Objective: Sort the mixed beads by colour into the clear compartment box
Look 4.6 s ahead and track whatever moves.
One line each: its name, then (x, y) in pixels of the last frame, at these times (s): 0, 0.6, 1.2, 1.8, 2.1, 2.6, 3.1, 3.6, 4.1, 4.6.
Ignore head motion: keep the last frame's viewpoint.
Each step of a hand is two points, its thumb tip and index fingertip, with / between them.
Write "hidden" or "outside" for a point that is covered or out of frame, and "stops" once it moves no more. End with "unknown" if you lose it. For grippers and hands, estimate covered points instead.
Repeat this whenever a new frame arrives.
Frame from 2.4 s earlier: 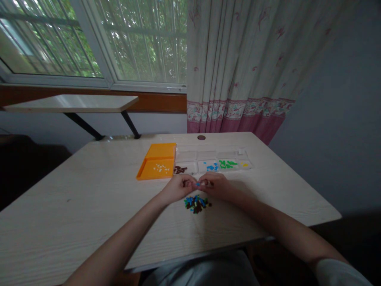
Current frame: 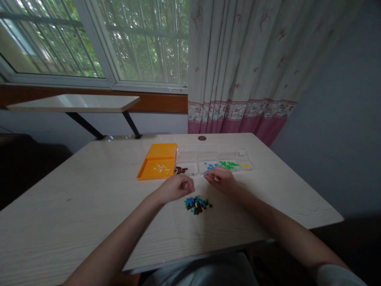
yellow bead: hidden hidden hidden hidden hidden (197, 182) (203, 177) (206, 175) (240, 159) hidden
left hand: (194, 190)/(192, 192) (191, 191)/(190, 194) (187, 191)/(190, 194) (190, 191)/(192, 194) (192, 192)/(194, 193) (198, 182)/(197, 186) (189, 195)/(188, 196) (187, 199)/(187, 201) (184, 194)/(187, 198) (186, 198)/(191, 199)
right hand: (207, 177)/(205, 177) (213, 171)/(211, 171) (217, 163)/(214, 161) (204, 186)/(202, 186) (204, 189)/(201, 189) (201, 185)/(200, 183) (206, 179)/(204, 180) (208, 177)/(207, 178) (242, 161)/(241, 162) (246, 160)/(246, 162)

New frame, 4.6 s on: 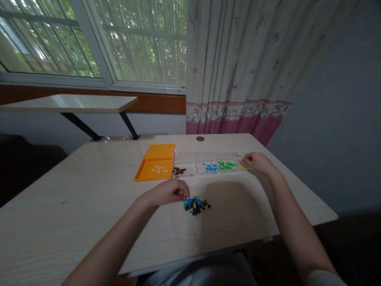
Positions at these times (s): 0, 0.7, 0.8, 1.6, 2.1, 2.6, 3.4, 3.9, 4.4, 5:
blue bead: hidden (195, 186) (196, 186) (211, 172) hidden hidden hidden hidden hidden hidden
green bead: hidden hidden hidden hidden hidden hidden (196, 186) (207, 171) (211, 168) hidden
left hand: (184, 199)/(188, 200) (195, 187)/(194, 186) (196, 187)/(195, 186) (183, 203)/(182, 203) (185, 193)/(184, 197) (190, 182)/(189, 186) (195, 186)/(194, 187) (190, 201)/(191, 202) (191, 198)/(192, 200) (189, 183)/(192, 183)
right hand: (244, 160)/(244, 162) (200, 189)/(198, 188) (200, 188)/(198, 187) (212, 171)/(212, 171) (215, 164)/(215, 164) (208, 173)/(208, 173) (200, 188)/(199, 188) (210, 173)/(208, 173) (213, 169)/(211, 169) (227, 161)/(225, 160)

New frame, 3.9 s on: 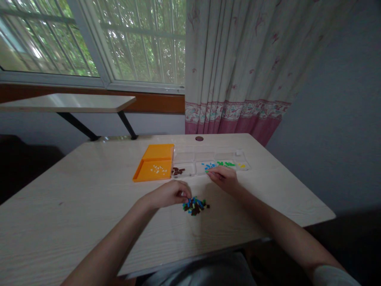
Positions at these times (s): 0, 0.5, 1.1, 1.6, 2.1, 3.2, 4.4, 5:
blue bead: hidden hidden hidden (194, 184) (201, 178) (211, 163) hidden hidden
blue bead: hidden hidden hidden hidden hidden hidden (195, 195) (196, 186)
left hand: (189, 201)/(190, 202) (190, 198)/(191, 200) (188, 184)/(191, 183) (193, 184)/(187, 187) (194, 191)/(195, 192) (193, 199)/(195, 201) (192, 195)/(195, 195) (192, 187)/(193, 187)
right hand: (210, 173)/(207, 173) (212, 169)/(210, 169) (227, 161)/(224, 160) (198, 187)/(197, 186) (204, 180)/(203, 181) (214, 164)/(213, 165) (206, 183)/(204, 182) (198, 190)/(197, 188)

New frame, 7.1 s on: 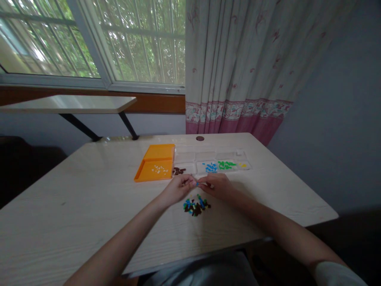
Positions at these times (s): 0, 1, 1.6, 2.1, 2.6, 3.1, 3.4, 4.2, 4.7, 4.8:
blue bead: (197, 182) (209, 167) hidden hidden hidden hidden hidden hidden hidden hidden
green bead: hidden hidden hidden (198, 184) (206, 174) (209, 172) (221, 164) hidden hidden hidden
left hand: (198, 182)/(195, 188) (189, 194)/(190, 197) (194, 186)/(196, 188) (196, 185)/(197, 187) (195, 194)/(198, 194) (195, 194)/(196, 195) (192, 192)/(194, 194) (191, 191)/(193, 194) (195, 188)/(196, 190) (195, 186)/(196, 188)
right hand: (200, 186)/(197, 183) (212, 168)/(210, 166) (202, 181)/(201, 180) (200, 187)/(198, 186) (209, 174)/(208, 176) (211, 173)/(209, 174) (223, 165)/(221, 165) (227, 164)/(225, 165) (203, 189)/(200, 189) (201, 189)/(199, 188)

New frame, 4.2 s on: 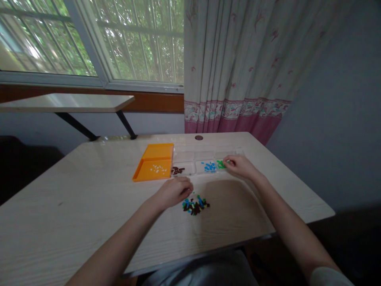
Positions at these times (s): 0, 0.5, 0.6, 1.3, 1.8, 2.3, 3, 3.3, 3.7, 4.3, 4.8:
green bead: hidden hidden (197, 185) (203, 176) (207, 171) (224, 161) hidden hidden hidden hidden hidden
green bead: hidden hidden hidden hidden hidden hidden (197, 182) (197, 182) (206, 172) (212, 163) hidden
left hand: (190, 190)/(192, 193) (193, 187)/(195, 190) (194, 185)/(195, 187) (196, 188)/(196, 189) (193, 190)/(194, 192) (189, 190)/(193, 188) (194, 183)/(196, 182) (195, 184)/(196, 183) (197, 192)/(200, 192) (196, 191)/(198, 193) (197, 179)/(196, 183)
right hand: (226, 163)/(224, 164) (202, 188)/(199, 188) (200, 188)/(197, 188) (205, 178)/(204, 178) (208, 173)/(207, 173) (227, 162)/(224, 162) (198, 186)/(196, 182) (199, 185)/(197, 183) (207, 174)/(204, 171) (214, 166)/(212, 163) (217, 165)/(215, 163)

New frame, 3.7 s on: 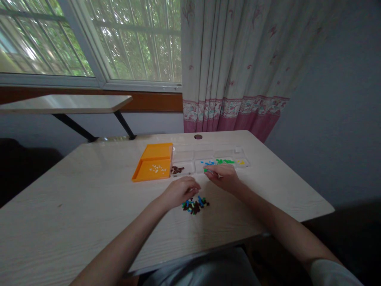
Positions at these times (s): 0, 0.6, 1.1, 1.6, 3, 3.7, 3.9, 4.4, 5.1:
green bead: (205, 171) (211, 162) hidden hidden hidden hidden hidden hidden hidden
white bead: hidden hidden (196, 180) (197, 180) (175, 168) hidden hidden hidden hidden
green bead: hidden hidden hidden hidden hidden hidden (203, 187) (197, 185) (203, 174)
left hand: (196, 191)/(200, 191) (196, 190)/(198, 192) (196, 178)/(195, 182) (198, 180)/(197, 183) (175, 169)/(174, 170) (149, 171)/(150, 172) (164, 168)/(164, 169) (194, 187)/(195, 187) (187, 198)/(181, 196)
right hand: (206, 173)/(204, 170) (213, 165)/(211, 162) (217, 163)/(214, 162) (201, 181)/(199, 181) (210, 191)/(206, 192) (212, 192)/(207, 192) (208, 187)/(204, 188) (201, 187)/(198, 186) (205, 177)/(204, 176)

